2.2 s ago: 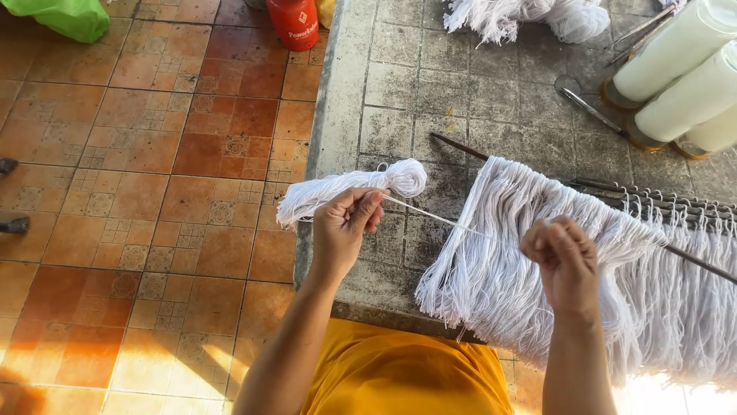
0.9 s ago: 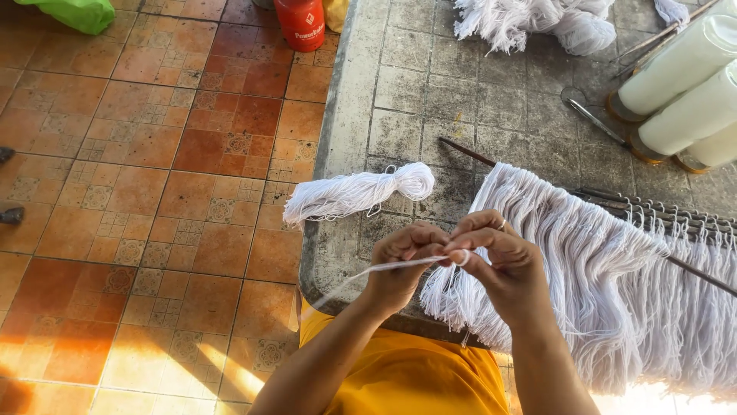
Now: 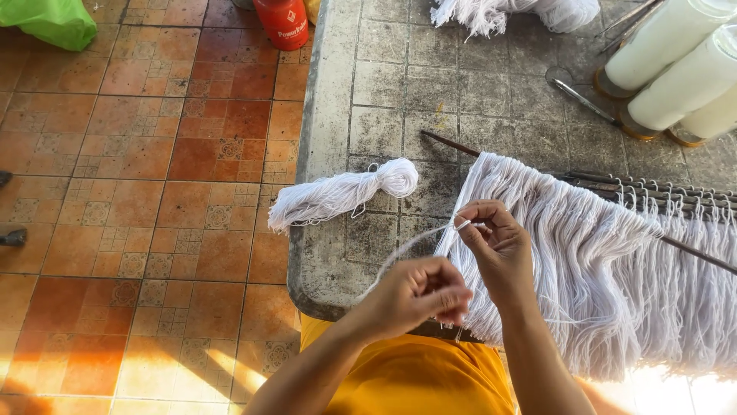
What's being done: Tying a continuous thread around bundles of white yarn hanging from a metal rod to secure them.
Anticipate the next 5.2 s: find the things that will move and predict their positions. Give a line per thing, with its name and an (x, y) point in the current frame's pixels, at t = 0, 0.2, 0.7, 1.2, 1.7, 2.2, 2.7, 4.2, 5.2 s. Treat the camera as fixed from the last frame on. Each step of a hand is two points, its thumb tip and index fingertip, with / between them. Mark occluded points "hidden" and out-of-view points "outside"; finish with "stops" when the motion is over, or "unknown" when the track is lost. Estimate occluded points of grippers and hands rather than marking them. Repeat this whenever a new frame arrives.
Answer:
knotted white yarn skein: (343, 194) (343, 194) (343, 194) (343, 194) (343, 194) (343, 194) (343, 194) (343, 194) (326, 186)
white thread strand: (420, 237) (453, 233) (441, 235) (440, 231) (435, 242) (426, 238) (420, 235) (426, 230) (412, 236)
left hand: (467, 297)/(464, 300) (446, 236)/(437, 232) (436, 234)/(437, 232) (435, 237)/(438, 239) (428, 241)/(429, 246) (416, 228)/(420, 238) (404, 220)/(409, 229) (398, 236)/(398, 236) (369, 192)/(377, 180)
right hand: (458, 221)/(460, 221) (441, 230)/(444, 229) (445, 237)/(441, 243) (449, 228)/(444, 244) (443, 231)/(440, 247) (442, 240)/(435, 245) (438, 244)/(436, 246) (480, 188)/(478, 203) (402, 188)/(403, 184)

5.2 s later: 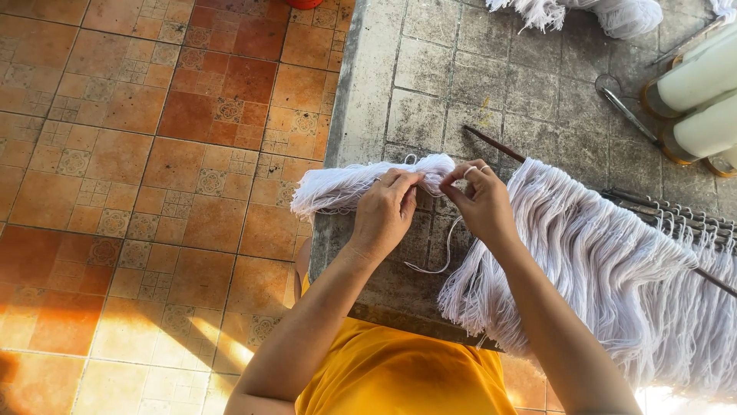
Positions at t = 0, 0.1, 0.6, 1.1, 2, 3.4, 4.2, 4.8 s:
white thread strand: (449, 242) (450, 242) (621, 385) (645, 215) hidden (539, 247) (569, 262) (550, 261)
white thread strand: hidden hidden (472, 232) (504, 236) (424, 245) (469, 258) (458, 271) (507, 264)
left hand: (411, 190)/(422, 178) (410, 191)/(423, 178) (406, 187)/(422, 163) (449, 253)/(469, 232) (377, 255)/(369, 251) (449, 271)/(454, 267) (501, 282)/(502, 276) (500, 262)/(503, 262)
right hand: (445, 189)/(447, 185) (448, 199)/(451, 196) outside (582, 219)/(599, 220) (522, 227)/(482, 231) (479, 255)/(479, 251) (505, 260)/(507, 256) (505, 266)/(504, 264)

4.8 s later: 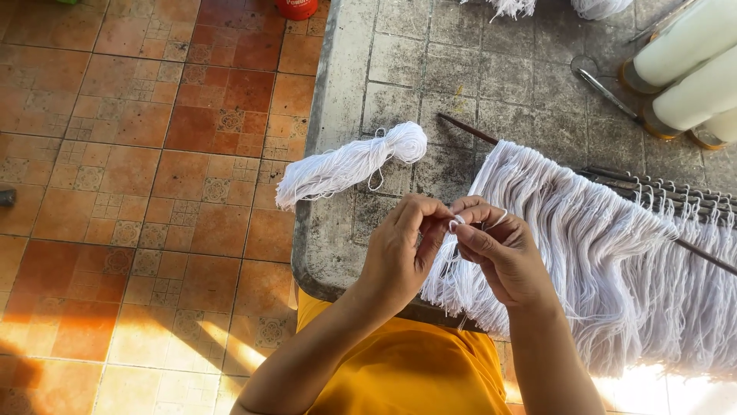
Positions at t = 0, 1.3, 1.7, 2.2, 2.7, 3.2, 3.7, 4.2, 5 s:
knotted white yarn skein: (351, 163) (351, 163) (351, 163) (351, 163) (351, 163) (332, 160) (336, 156) (351, 134) (356, 137)
white thread strand: (499, 220) (497, 214) (494, 217) (489, 220) (480, 213) (420, 219) (409, 206) (463, 196) (560, 179)
white thread strand: (455, 224) (451, 216) (457, 224) (470, 219) (428, 232) hidden hidden hidden hidden
white thread strand: hidden hidden hidden hidden hidden hidden hidden (445, 338) (427, 216)
left hand: (445, 220)/(446, 219) (445, 215)/(441, 217) (441, 212)/(442, 215) (473, 222)/(461, 215) (404, 254)/(393, 251) (373, 150)/(377, 146) (374, 150)/(384, 146) (381, 158)/(391, 139) (342, 203)/(346, 195)
right hand: (457, 228)/(457, 227) (443, 226)/(446, 220) (459, 244)/(462, 259) (523, 210)/(461, 180) (534, 176)/(504, 161) (407, 154)/(412, 138) (414, 169)/(414, 166) (455, 270)/(449, 264) (519, 192)/(528, 196)

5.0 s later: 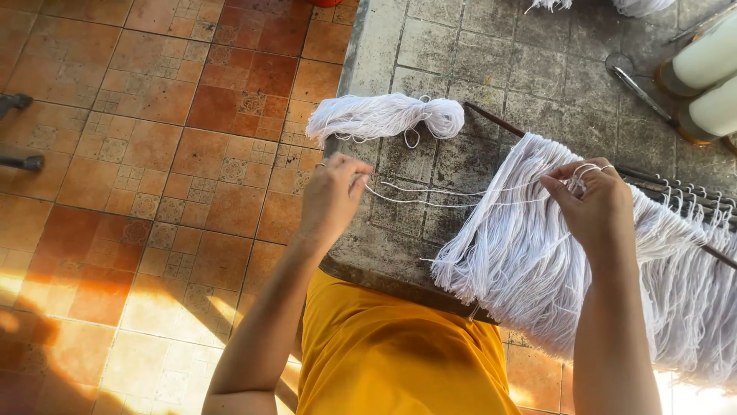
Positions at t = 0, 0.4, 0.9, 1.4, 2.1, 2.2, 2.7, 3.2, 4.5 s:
white thread strand: (590, 169) (532, 180) (459, 194) (614, 183) (512, 173) (522, 183) (540, 205) (538, 206) (516, 195)
white thread strand: (449, 198) (438, 198) (412, 202) (472, 181) (440, 191) (455, 208) (429, 223) (487, 202) (486, 201)
left hand: (365, 180)/(369, 172) (383, 183)/(376, 180) (398, 199)/(388, 202) (420, 202)/(436, 207) (416, 213)/(419, 213) (442, 234)/(446, 236) (475, 203)/(481, 195) (478, 207)/(473, 208) (473, 215)/(471, 220)
right hand: (545, 181)/(554, 185) (554, 168)/(544, 206) (420, 224)/(416, 199) (542, 155)/(550, 159) (452, 180)/(451, 174) (452, 192)/(454, 186) (475, 214)/(479, 208) (478, 210)/(484, 202) (489, 201)/(466, 195)

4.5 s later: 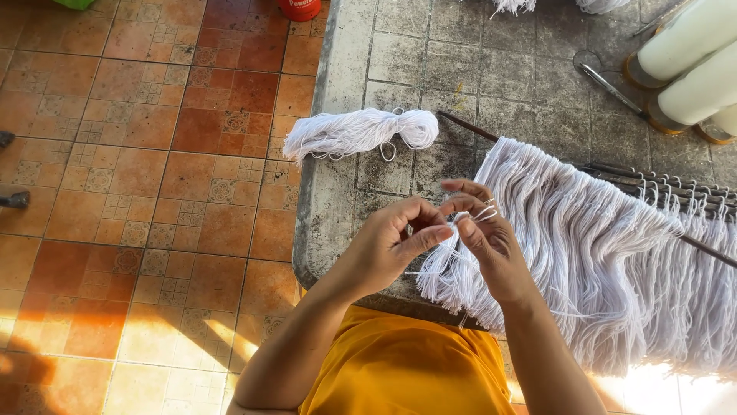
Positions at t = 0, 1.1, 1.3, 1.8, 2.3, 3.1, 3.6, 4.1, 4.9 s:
knotted white yarn skein: (360, 131) (360, 131) (355, 129) (356, 141) (355, 143) (363, 150) stops
white thread strand: (486, 211) (441, 219) (433, 217) (426, 218) (417, 213) (521, 203) (603, 185) (554, 197) (424, 222)
white thread strand: hidden hidden hidden hidden (429, 167) (451, 231) (443, 207) (422, 219) (394, 235)
left hand: (444, 234)/(444, 239) (397, 150)/(395, 151) (386, 141)/(395, 130) (389, 159)/(395, 146) (390, 158)/(393, 147) (422, 173)/(461, 178) (367, 217)/(384, 205) (367, 217)/(360, 209) (389, 234)/(384, 234)
right hand: (458, 220)/(439, 213) (499, 176)/(498, 202) (485, 150)/(455, 149) (429, 165)/(434, 155) (429, 172)/(428, 170) (460, 214)/(470, 206) (548, 184)/(556, 190) (512, 192)/(506, 187) (391, 237)/(383, 229)

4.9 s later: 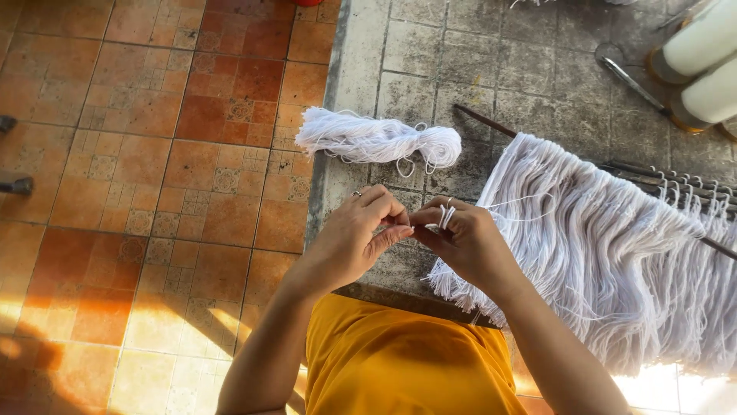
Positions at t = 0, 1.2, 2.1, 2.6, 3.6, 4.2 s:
white thread strand: (446, 216) (504, 191) (526, 201) (519, 207) (511, 204) (486, 219)
white thread strand: (415, 228) (440, 204) (480, 213) (481, 206) (472, 212) hidden
left hand: (410, 228)/(404, 227) (423, 221)/(424, 221) (480, 239)/(469, 226) (469, 216)/(471, 214) (457, 214)/(455, 220) (458, 193)/(460, 191)
right hand: (412, 230)/(404, 222) (447, 194)/(447, 191) (476, 204)/(480, 203) (477, 211)/(477, 213) (479, 211)/(463, 198) (499, 202)/(472, 207)

